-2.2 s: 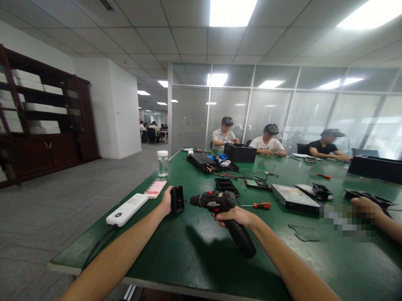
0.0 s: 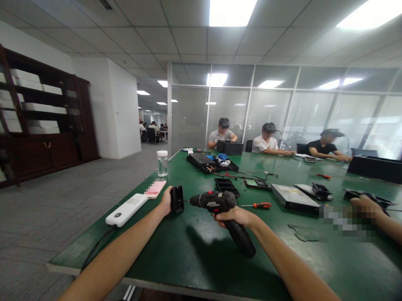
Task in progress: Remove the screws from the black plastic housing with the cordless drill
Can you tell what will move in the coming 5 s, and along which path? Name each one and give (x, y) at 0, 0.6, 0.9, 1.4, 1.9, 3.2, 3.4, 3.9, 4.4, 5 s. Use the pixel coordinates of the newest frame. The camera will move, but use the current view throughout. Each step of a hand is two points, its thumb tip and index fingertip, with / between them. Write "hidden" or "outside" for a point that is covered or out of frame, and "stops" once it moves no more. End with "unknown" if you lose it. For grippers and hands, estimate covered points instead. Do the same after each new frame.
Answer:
right hand: (221, 219)/(214, 216) (222, 221)/(214, 218) (221, 223)/(213, 218) (223, 212)/(216, 216) (220, 218)/(215, 216) (231, 209)/(217, 216) (225, 212)/(217, 217) (221, 218)/(215, 216) stops

